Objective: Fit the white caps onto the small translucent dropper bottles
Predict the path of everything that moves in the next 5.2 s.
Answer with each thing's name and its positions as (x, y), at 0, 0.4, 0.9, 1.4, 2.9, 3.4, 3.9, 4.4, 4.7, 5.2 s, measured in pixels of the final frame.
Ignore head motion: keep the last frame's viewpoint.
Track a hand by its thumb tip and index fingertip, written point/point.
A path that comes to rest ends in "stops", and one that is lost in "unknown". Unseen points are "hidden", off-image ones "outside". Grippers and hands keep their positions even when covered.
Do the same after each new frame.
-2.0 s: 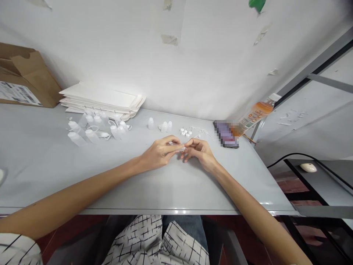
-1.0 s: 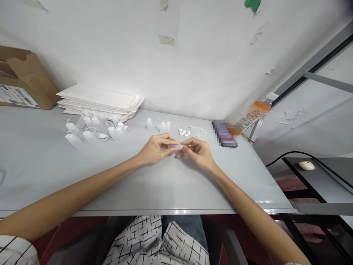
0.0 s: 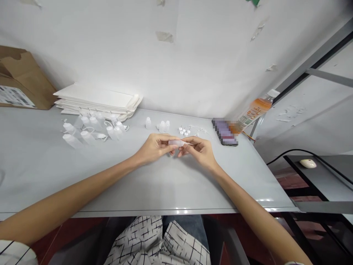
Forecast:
thin white tether strap with tip cover: (188, 144) (187, 144) (186, 144) (184, 145) (190, 156) (187, 155) (184, 149) (183, 148) hidden hidden
left hand: (180, 147)/(183, 142) (179, 147)/(183, 143) (176, 147)/(185, 145) (175, 147)/(184, 146) (172, 147)/(186, 147) (178, 144)/(180, 141) (180, 147)/(182, 143) (178, 147)/(185, 145) (176, 147)/(185, 146) (174, 144)/(181, 140)

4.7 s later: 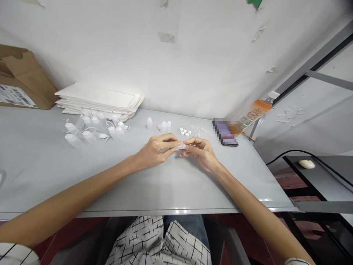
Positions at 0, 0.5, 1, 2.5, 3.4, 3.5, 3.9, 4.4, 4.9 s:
small translucent dropper bottle: (180, 147) (179, 144) (176, 142) (175, 143) (176, 147) (175, 146) (175, 139) (173, 140) (172, 142)
thin white tether strap with tip cover: hidden hidden hidden (185, 145) (181, 153) (181, 152) (180, 135) (175, 130) (177, 134)
left hand: (178, 148)/(186, 146) (176, 144)/(182, 141) (178, 143)/(180, 138) (178, 143)/(181, 138) (179, 148)/(182, 147) (178, 148)/(182, 146) (180, 141)/(183, 139) (175, 138)/(178, 140) (179, 143)/(179, 145)
right hand: (185, 146)/(185, 145) (185, 143)/(183, 141) (184, 145)/(183, 142) (183, 145)/(182, 143) (181, 147)/(181, 146) (181, 146)/(180, 145) (201, 132)/(198, 132) (193, 134)/(190, 131) (190, 137)/(187, 138)

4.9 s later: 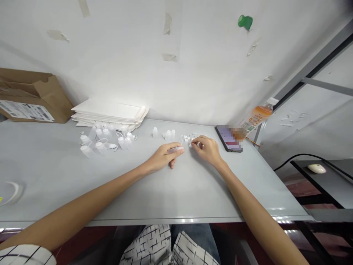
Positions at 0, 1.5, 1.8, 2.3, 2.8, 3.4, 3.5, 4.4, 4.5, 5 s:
thin white tether strap with tip cover: (181, 141) (182, 144) (182, 144) (181, 145) (181, 145) (181, 145) (181, 145) (178, 146) (178, 146) (174, 143)
white needle-tip cap: (191, 145) (186, 149) (186, 148) (185, 150) (185, 151) (185, 150) (184, 150) (182, 152) (182, 152) (179, 153)
left hand: (184, 150)/(184, 152) (180, 148)/(184, 148) (181, 148)/(185, 147) (180, 148)/(181, 147) (182, 148)/(181, 146) (181, 148)/(181, 146) (181, 149)/(181, 146) (182, 145)/(178, 149) (183, 146)/(179, 153) (179, 143)/(176, 147)
right hand: (195, 144)/(192, 145) (189, 147)/(189, 149) (188, 146)/(189, 149) (187, 151)/(185, 149) (183, 146)/(189, 158) (184, 153)/(183, 152) (183, 150)/(186, 157) (182, 155)/(182, 152) (182, 156)/(181, 152) (180, 153)/(179, 156)

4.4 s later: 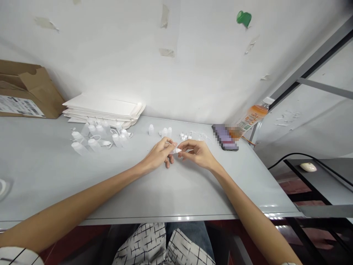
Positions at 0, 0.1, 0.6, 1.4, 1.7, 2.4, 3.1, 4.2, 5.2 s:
thin white tether strap with tip cover: (174, 144) (174, 144) (170, 141) (169, 142) (170, 143) (169, 139) (170, 143) (183, 143) (183, 143)
left hand: (178, 143)/(174, 147) (179, 144)/(175, 151) (175, 141)/(172, 145) (173, 141)/(169, 144) (175, 142)/(170, 146) (173, 138)/(169, 141) (173, 139)/(169, 142) (176, 146)/(181, 147) (175, 146)/(177, 142)
right hand: (178, 153)/(178, 150) (178, 154)/(177, 150) (175, 152)/(175, 154) (174, 154)/(174, 156) (177, 147)/(184, 160) (177, 148)/(177, 156) (177, 149)/(181, 159) (186, 139)/(185, 143) (189, 136)/(188, 142)

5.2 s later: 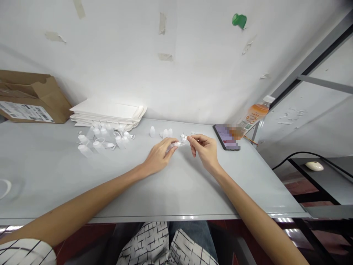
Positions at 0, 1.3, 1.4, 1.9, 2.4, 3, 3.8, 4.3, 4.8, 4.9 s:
small translucent dropper bottle: (173, 146) (170, 149) (170, 149) (170, 150) (170, 153) (170, 158) (170, 156) (168, 149) stops
thin white tether strap with tip cover: (183, 144) (180, 150) (180, 150) (179, 151) (179, 156) (178, 162) (179, 161) (179, 153) (178, 157) (178, 157)
white needle-tip cap: (178, 144) (176, 147) (176, 147) (176, 148) (176, 151) (176, 157) (177, 155) (175, 147) (174, 150) (174, 151)
left hand: (176, 147)/(178, 143) (175, 149)/(179, 147) (175, 150)/(179, 148) (174, 150)/(179, 148) (175, 153)/(179, 154) (176, 159)/(180, 160) (179, 156)/(180, 160) (177, 147)/(179, 149) (176, 151)/(177, 153) (176, 152)/(177, 154)
right hand: (188, 136)/(189, 142) (185, 147)/(188, 139) (184, 148)/(187, 140) (184, 150)/(186, 141) (182, 155)/(182, 146) (181, 160)/(180, 153) (182, 157)/(183, 154) (183, 147)/(183, 149) (181, 151)/(183, 154) (180, 153)/(182, 155)

